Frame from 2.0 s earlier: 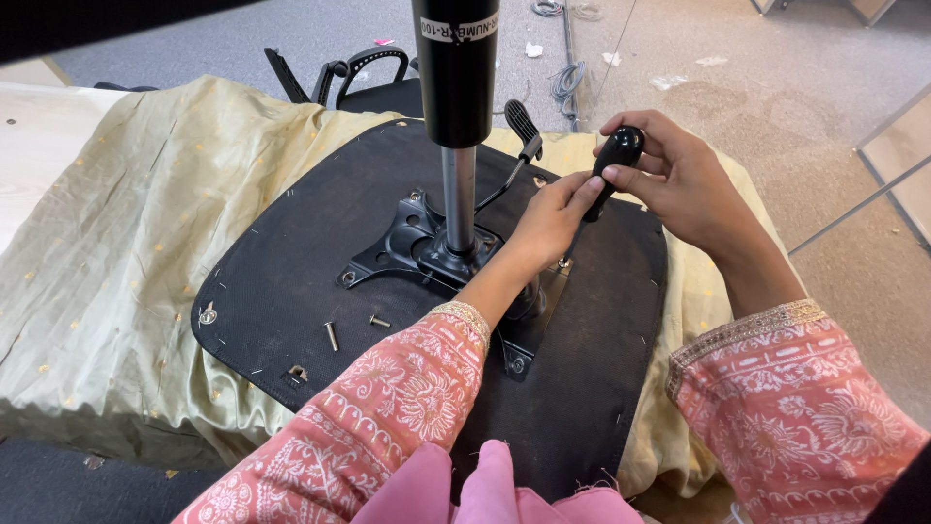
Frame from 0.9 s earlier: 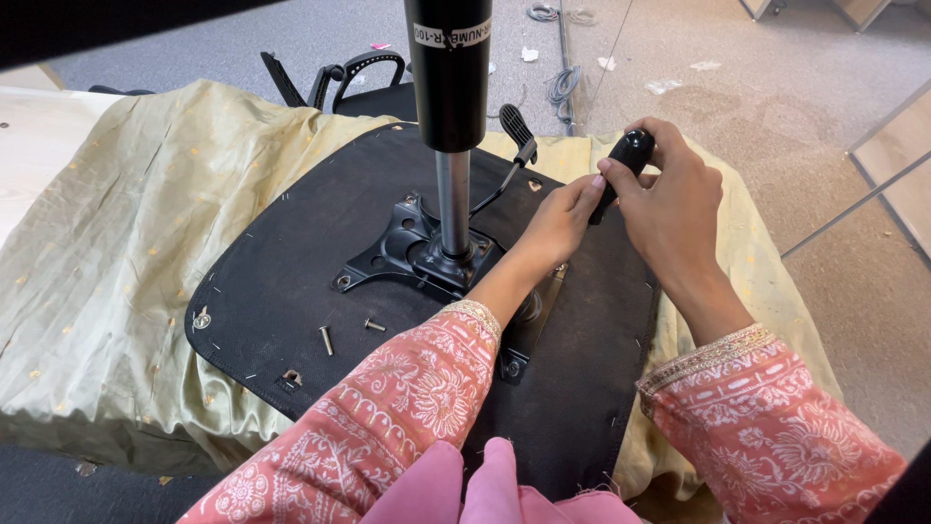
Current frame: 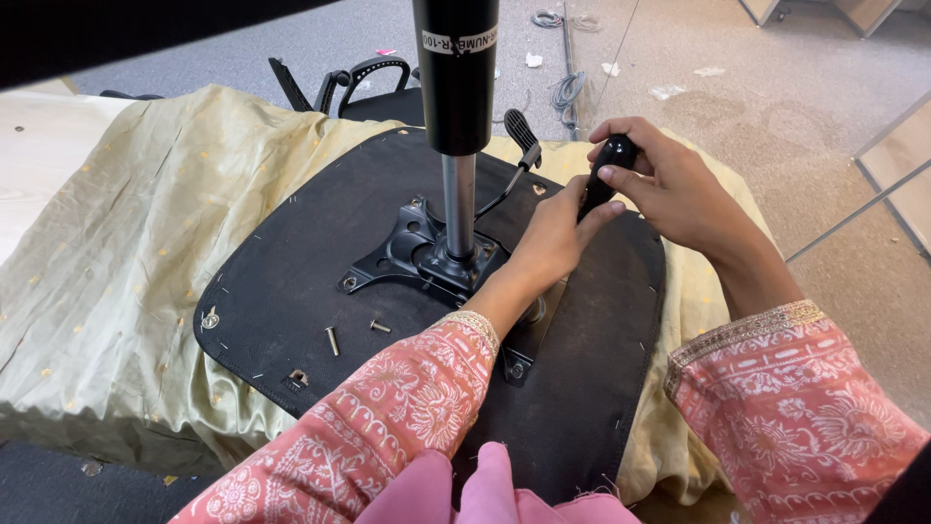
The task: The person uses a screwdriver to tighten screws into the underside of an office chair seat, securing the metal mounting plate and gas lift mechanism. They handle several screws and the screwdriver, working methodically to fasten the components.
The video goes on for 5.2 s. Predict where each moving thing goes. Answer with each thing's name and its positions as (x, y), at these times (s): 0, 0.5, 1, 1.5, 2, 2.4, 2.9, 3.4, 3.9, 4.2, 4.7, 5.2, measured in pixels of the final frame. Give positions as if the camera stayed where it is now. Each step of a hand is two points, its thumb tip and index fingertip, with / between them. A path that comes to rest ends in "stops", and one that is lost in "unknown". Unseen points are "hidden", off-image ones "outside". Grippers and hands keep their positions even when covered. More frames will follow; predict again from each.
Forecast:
black-handled screwdriver: (599, 186) (598, 180) (626, 182) (597, 182) (589, 180) (601, 179) (602, 181) (580, 184) (580, 180) (595, 180) (618, 199) (646, 212)
left hand: (621, 204)/(595, 195) (611, 204)/(593, 195) (629, 207)/(619, 198) (608, 209)/(595, 202) (608, 210)/(594, 202) (612, 208)/(601, 194) (615, 215)/(599, 204) (596, 215)/(581, 212) (594, 212)/(584, 198) (600, 214)/(591, 194) (589, 260)/(581, 224) (485, 289)/(497, 282)
right hand: (603, 173)/(600, 141) (599, 166)/(603, 134) (622, 151)/(655, 138) (598, 180)/(590, 123) (584, 177)/(589, 135) (585, 165)/(616, 126) (580, 164)/(623, 148) (572, 190)/(559, 135) (566, 185)/(580, 137) (576, 174)/(613, 132) (603, 177)/(653, 167) (643, 189)/(687, 180)

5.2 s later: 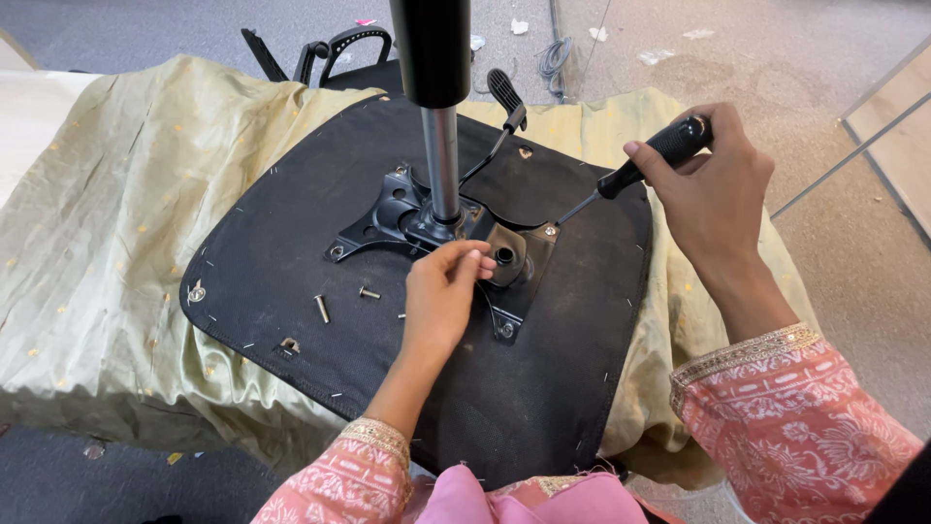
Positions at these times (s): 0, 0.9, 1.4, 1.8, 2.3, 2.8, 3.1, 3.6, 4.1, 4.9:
black-handled screwdriver: (634, 170) (634, 249) (633, 265) (639, 268) (640, 267) (645, 271) (662, 274) (754, 233) (669, 258) (607, 210)
silver screw: hidden (411, 314) (418, 308) (423, 302) (430, 294) (452, 310) (446, 316) (437, 327) (437, 321) (372, 190)
left hand: (475, 252)/(488, 245) (406, 322)/(401, 313) (446, 306)/(430, 288) (439, 307)/(432, 297) (427, 284)/(424, 283) (443, 296)/(447, 295) (439, 309)/(439, 313) (422, 318)/(425, 316) (427, 306)/(432, 306) (357, 186)/(359, 180)
right hand: (631, 146)/(675, 136) (634, 218)/(680, 186) (632, 237)/(674, 208) (643, 239)/(685, 212) (643, 240)/(687, 211) (653, 245)/(697, 223) (690, 237)/(731, 236) (827, 239)/(818, 256) (748, 237)/(741, 248) (670, 174)/(667, 189)

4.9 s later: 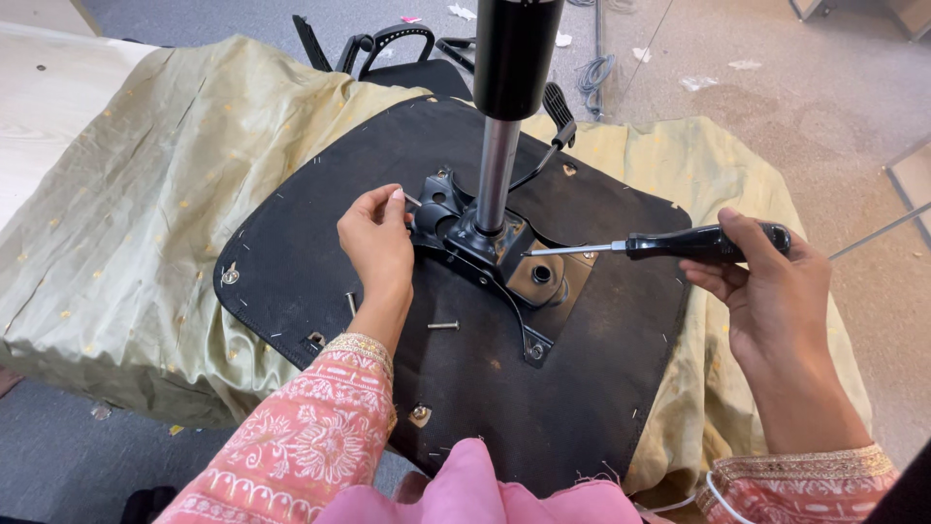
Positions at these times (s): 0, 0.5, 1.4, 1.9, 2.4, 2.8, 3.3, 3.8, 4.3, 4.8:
black-handled screwdriver: (658, 246) (654, 267) (682, 307) (691, 335) (722, 310) (719, 288) (711, 254) (720, 265) (724, 286) (694, 308)
black office chair seat with mounting plate and gas lift: (471, 265) (471, 265) (471, 265) (471, 265) (472, 268) (474, 268) (477, 269) (483, 249) (486, 249) (479, 255)
silver screw: (412, 199) (418, 209) (353, 326) (306, 366) hidden hidden hidden hidden hidden (459, 318)
left hand: (398, 194)/(400, 188) (407, 188)/(411, 192) (333, 311)/(350, 293) (320, 325)/(327, 334) (337, 362)/(310, 377) (376, 386)/(350, 414) (421, 401)/(407, 415) (411, 362)/(388, 387) (408, 346)/(368, 376) (462, 325)/(475, 313)
right hand: (732, 216)/(725, 231) (728, 229)/(718, 248) (719, 311)/(683, 312) (656, 324)/(670, 335) (689, 303)/(681, 298) (690, 280)/(695, 271) (685, 243)/(687, 246) (694, 247)/(699, 259) (700, 271)/(710, 286) (682, 297)/(684, 300)

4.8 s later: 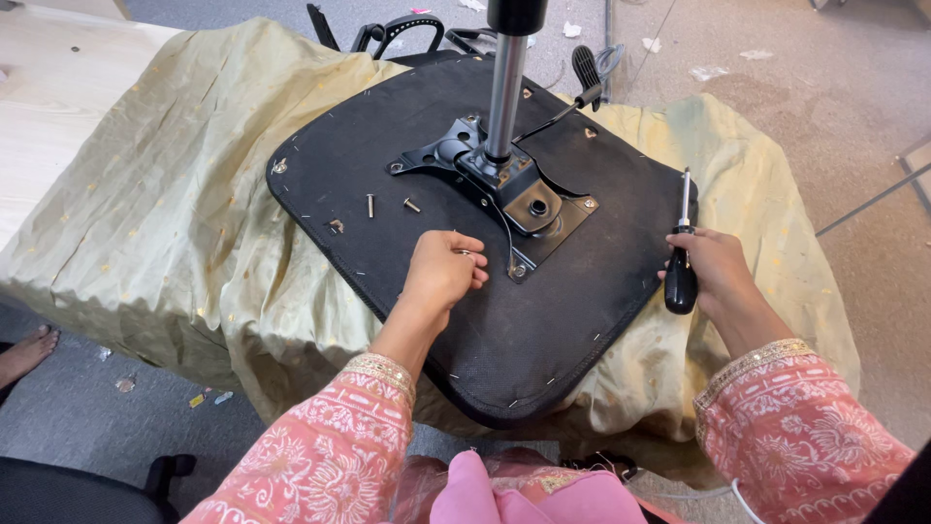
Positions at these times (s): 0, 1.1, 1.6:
black-handled screwdriver: (682, 245) (710, 267) (693, 279)
silver screw: (467, 252) (469, 271) (469, 285)
left hand: (470, 257)/(481, 248) (476, 272)/(487, 268) (475, 285)/(487, 282)
right hand: (671, 235)/(673, 239) (699, 266)/(730, 263) (681, 281)/(713, 259)

